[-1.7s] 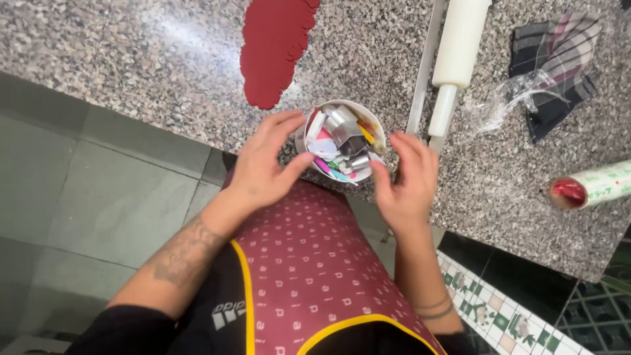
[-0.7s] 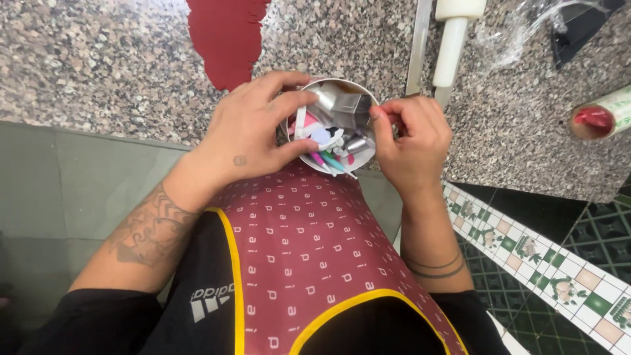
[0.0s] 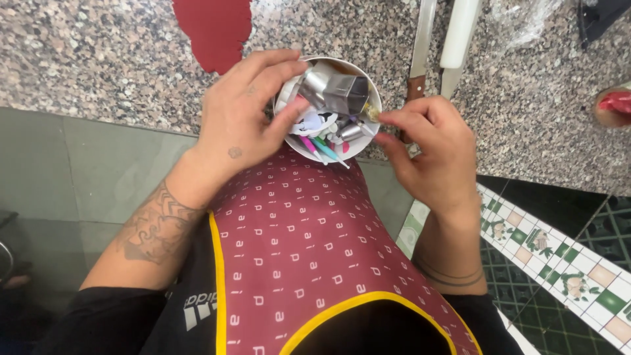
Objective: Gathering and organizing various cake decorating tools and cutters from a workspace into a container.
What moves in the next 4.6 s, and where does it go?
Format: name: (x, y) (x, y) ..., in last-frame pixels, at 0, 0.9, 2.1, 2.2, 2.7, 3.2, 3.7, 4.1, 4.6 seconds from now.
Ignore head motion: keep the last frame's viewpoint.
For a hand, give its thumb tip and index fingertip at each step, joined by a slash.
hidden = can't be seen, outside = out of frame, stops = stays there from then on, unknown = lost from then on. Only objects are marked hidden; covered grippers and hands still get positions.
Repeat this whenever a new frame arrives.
white oval scalloped cutter: (293, 95) (293, 95) (224, 63) (216, 70) (234, 64) (235, 53) (239, 49) (251, 66) (227, 90)
white oval scalloped cutter: (314, 123) (314, 123) (314, 123) (314, 123) (314, 123) (314, 123) (314, 123) (314, 123) (310, 106)
teardrop-shaped metal cutter: (319, 84) (310, 79) (322, 72) (384, 25) (390, 22) (397, 10) (359, 18) stops
small hexagonal metal cutter: (347, 94) (347, 94) (373, 56) (375, 53) (385, 42) (390, 45) (370, 54) stops
left hand: (304, 102)/(301, 66) (260, 85)/(253, 50) (208, 47)/(212, 35) (202, 51)/(204, 35) (226, 42)/(232, 34) (220, 34)/(228, 28) (217, 40)/(223, 22) (228, 60)/(236, 42) (203, 84)/(211, 65)
right hand: (381, 128)/(386, 117) (350, 126)/(365, 115) (344, 68)/(334, 61) (409, 25)/(402, 9) (421, 1)/outside outside (388, 12)/(400, 12) (306, 98)/(315, 80) (316, 131)/(304, 118)

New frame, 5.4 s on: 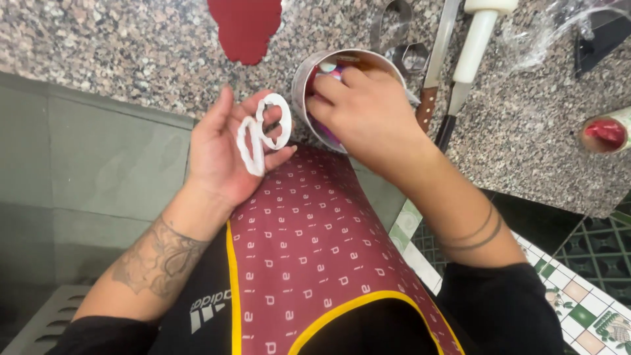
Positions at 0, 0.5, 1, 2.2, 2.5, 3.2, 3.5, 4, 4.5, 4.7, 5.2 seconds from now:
white oval scalloped cutter: (274, 120) (261, 112) (257, 110) (284, 136) (265, 131) (262, 121) (266, 122) (299, 161) (302, 176) (297, 173) (310, 167)
white oval scalloped cutter: (250, 145) (236, 134) (235, 131) (252, 174) (246, 171) (242, 165) (242, 166) hidden hidden hidden hidden
pink pistol-shaped silicone mold: (326, 92) (324, 90) (364, 80) (253, 139) (247, 138) (240, 131) (241, 131) (265, 177) (276, 174) (272, 172) (281, 182)
small plunger cutter with metal tip: hidden hidden hidden hidden hidden (363, 115) (412, 104) (254, 206) (260, 204) (257, 202) (266, 205)
purple modeling tool: (362, 77) (362, 77) (362, 77) (362, 77) (362, 77) (362, 77) (362, 77) (362, 77) (355, 79) (384, 78) (284, 184)
left hand: (220, 89)/(267, 92) (214, 87)/(256, 88) (212, 86)/(249, 86) (193, 100)/(264, 106) (177, 102)/(244, 102) (175, 90)/(240, 92) (181, 90)/(245, 94) (251, 152)/(285, 154) (258, 157)/(291, 155) (253, 151)/(287, 152) (231, 151)/(295, 158)
right hand: (335, 113)/(320, 101) (332, 109)/(325, 101) (365, 98)/(356, 78) (382, 108)/(394, 83) (369, 118)/(370, 100) (370, 134)/(369, 127) (400, 121)/(423, 99) (284, 222)/(287, 182) (376, 125)/(375, 84) (401, 95)/(399, 85) (327, 218)/(322, 208)

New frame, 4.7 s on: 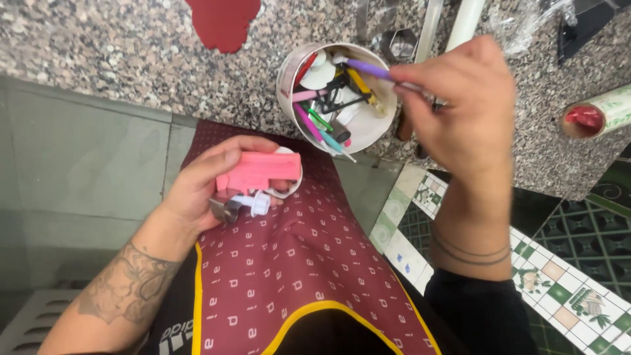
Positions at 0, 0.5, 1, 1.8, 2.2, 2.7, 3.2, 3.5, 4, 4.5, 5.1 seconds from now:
white oval scalloped cutter: (283, 174) (297, 168) (299, 179) (291, 166) (292, 168) (294, 171) (254, 184) (243, 181) (306, 179) (309, 261) (275, 277)
pink pistol-shaped silicone mold: (256, 171) (267, 178) (284, 189) (277, 180) (284, 180) (293, 179) (252, 194) (241, 191) (300, 182) (308, 268) (272, 283)
small plunger cutter with metal tip: (242, 206) (251, 210) (259, 216) (254, 211) (249, 212) (242, 210) (208, 229) (167, 200) (282, 217) hidden hidden
purple modeling tool: (373, 70) (270, 184) (281, 197) (274, 189) (276, 192) (278, 196) (235, 207) (216, 201) (260, 247) (299, 288) hidden
magenta modeling tool: (308, 122) (308, 122) (308, 122) (382, 110) (277, 187) (272, 210) (238, 221) (213, 207) (289, 199) (304, 300) hidden
green-handled paintbrush: (319, 120) (319, 120) (325, 112) (334, 98) (236, 172) (189, 126) (189, 126) (189, 126) (189, 126) (189, 126) (374, 71)
black plastic outline cutter: (341, 97) (341, 97) (341, 97) (307, 134) (287, 156) (277, 180) (234, 193) (221, 173) (290, 180) (275, 264) hidden
left hand: (235, 152)/(272, 151) (210, 154)/(281, 158) (269, 183)/(281, 182) (262, 172)/(276, 168) (236, 180)/(284, 162) (254, 160)/(272, 167) (216, 186)/(234, 188) (202, 174)/(219, 179) (271, 171)/(286, 173) (272, 271)/(288, 262) outside
right hand: (391, 89)/(390, 79) (317, 222)/(311, 213) (352, 106)/(324, 83) (364, 125)/(360, 117) (293, 212)/(276, 201) (317, 231)/(312, 215) (322, 141)/(325, 116) (338, 214)/(358, 200) (414, 165)/(409, 154) (382, 121)/(381, 122) (396, 104)/(408, 100)

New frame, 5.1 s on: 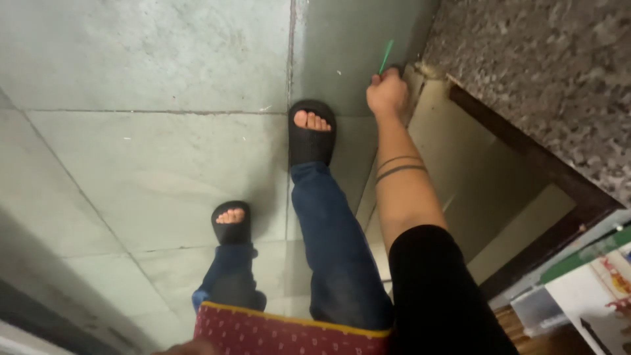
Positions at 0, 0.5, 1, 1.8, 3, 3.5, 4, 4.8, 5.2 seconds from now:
white oval scalloped cutter: (220, 209) (196, 211) (204, 188) (226, 124) (283, 100) (292, 104) (302, 108) (275, 97) (285, 101)
pink pistol-shaped silicone mold: (215, 213) (189, 215) (196, 191) (218, 124) (275, 110) (248, 78) (259, 93) (220, 82) (237, 88)
small plunger cutter with metal tip: hidden hidden hidden (179, 165) (206, 120) (222, 128) (231, 133) (207, 125) (223, 129)
purple modeling tool: hidden hidden hidden (198, 146) (259, 120) hidden hidden hidden hidden
magenta modeling tool: hidden hidden (155, 194) (193, 152) (247, 125) (266, 137) (268, 158) (248, 139) (256, 139)
green-handled paintbrush: (385, 59) (240, 118) (155, 171) (187, 106) (249, 73) (269, 73) (277, 75) (225, 60) (249, 66)
black plastic outline cutter: hidden hidden hidden hidden (233, 127) (241, 110) (248, 92) (220, 85) (230, 91)
round white plunger cutter: (338, 29) (338, 29) (338, 29) (338, 29) (353, 42) (290, 128) (289, 129) (255, 117) (266, 134)
white ring-shaped scalloped cutter: hidden hidden hidden (331, 64) (331, 64) (331, 64) (331, 64) (337, 66) (271, 125)
left hand: (179, 343)/(203, 350) (160, 203)/(174, 206) (133, 176)/(148, 164) (181, 99)/(193, 104) (247, 78)/(255, 83) (271, 100)/(285, 101) (277, 124)/(287, 118) (242, 108)/(251, 102) (256, 123)/(278, 114)
right hand: (376, 81)/(387, 82) (265, 131)/(264, 128) (177, 197)/(175, 181) (391, 102)/(404, 97) (366, 74)/(375, 52) (309, 139)/(328, 126) (272, 134)/(295, 127) (351, 58)/(353, 49) (302, 131)/(300, 102)

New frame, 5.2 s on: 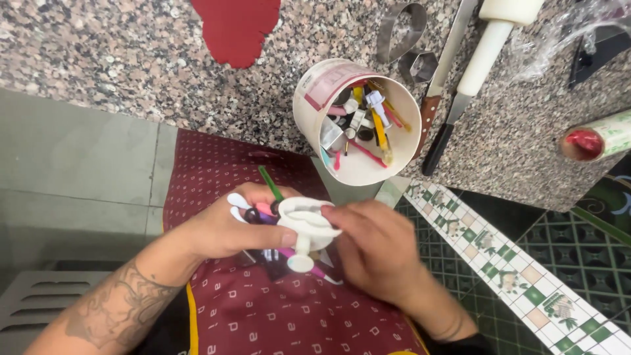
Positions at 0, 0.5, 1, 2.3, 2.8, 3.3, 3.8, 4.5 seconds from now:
white oval scalloped cutter: (315, 205) (329, 210) (330, 219) hidden hidden (330, 218) (307, 204) (225, 206)
pink pistol-shaped silicone mold: (264, 208) (276, 205) (277, 210) (288, 217) (293, 225) (281, 226) (260, 218) (170, 233)
small plunger cutter with metal tip: (258, 256) (258, 253) (258, 259) (275, 264) (268, 268) (252, 274) (231, 267) hidden
magenta modeling tool: (294, 256) (286, 255) (291, 265) (310, 276) (300, 280) (296, 296) (277, 278) (195, 296)
green-handled paintbrush: (271, 185) (287, 182) (278, 185) (287, 175) (265, 78) stops
black plastic outline cutter: (258, 214) (276, 208) (271, 215) (285, 220) (293, 222) (281, 225) (258, 216) (167, 235)
round white plunger cutter: (304, 240) (309, 259) (314, 265) (333, 264) (321, 280) (304, 283) (285, 276) (217, 295)
white ring-shaped scalloped cutter: (309, 216) (296, 234) (299, 245) (313, 244) (302, 250) (284, 266) (280, 264) (202, 284)
large hexagonal metal cutter: (331, 133) (331, 133) (325, 132) (359, 221) (334, 244) (319, 238) (313, 231) (238, 240)
left hand: (290, 240)/(311, 220) (298, 241)/(314, 225) (300, 243)/(302, 239) (308, 255)/(317, 241) (305, 262)/(336, 219) (290, 264)/(310, 230) (272, 263)/(279, 238) (180, 289)/(207, 247)
right hand: (340, 235)/(329, 213) (335, 242)/(331, 226) (342, 142)/(344, 100) (408, 223)/(403, 215) (383, 264)/(367, 250) (354, 240)/(342, 224) (450, 173)/(456, 168) (235, 105)/(266, 77)

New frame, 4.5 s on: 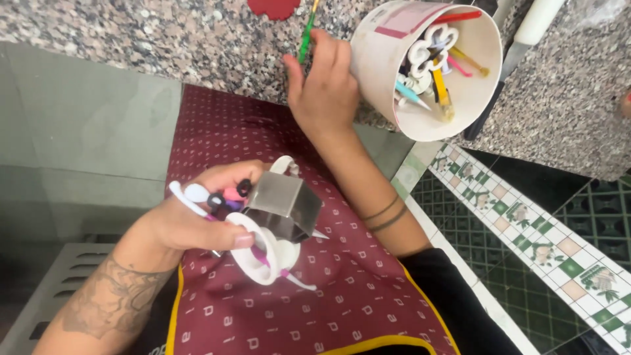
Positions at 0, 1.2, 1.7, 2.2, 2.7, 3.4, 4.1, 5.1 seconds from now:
white oval scalloped cutter: (283, 167) (311, 163) hidden hidden hidden hidden hidden hidden
pink pistol-shaped silicone mold: (232, 193) (266, 196) hidden hidden hidden hidden hidden hidden
purple modeling tool: hidden hidden (360, 225) (382, 217) (380, 215) (336, 200) (339, 193) (346, 181)
magenta modeling tool: (259, 254) (294, 250) (385, 264) (406, 265) (394, 253) (365, 245) (365, 239) (380, 229)
green-handled paintbrush: (308, 35) (373, 135) (387, 169) (404, 209) (406, 212) (350, 203) (352, 200) (364, 190)
black plastic outline cutter: (229, 195) (262, 196) (356, 220) (381, 211) (379, 209) (334, 194) (339, 187) (350, 176)
round white plunger cutter: (281, 253) (311, 245) (400, 262) (421, 262) (419, 260) (378, 245) (378, 241) (390, 226)
white ring-shaped scalloped cutter: (252, 248) (283, 239) (382, 262) (405, 261) (399, 273) (350, 234) (350, 226) (366, 210)
large hexagonal metal cutter: (284, 207) (311, 195) (402, 206) (433, 194) (439, 196) (383, 189) (382, 188) (391, 173)
yellow-handled tool: (440, 87) (440, 87) (440, 87) (440, 87) (440, 87) (440, 87) (441, 78) (447, 138)
left hand: (246, 246)/(266, 208) (283, 239)/(292, 206) (384, 255)/(380, 231) (405, 260)/(423, 215) (396, 266)/(428, 212) (361, 228)/(364, 215) (360, 221)/(363, 209) (373, 208)/(372, 196)
right hand: (282, 67)/(314, 34) (374, 159)/(376, 148) (420, 257)/(439, 247) (427, 238)/(423, 222) (417, 231)/(450, 199) (464, 126)/(496, 110) (450, 122)/(477, 89) (518, 161)/(528, 152)

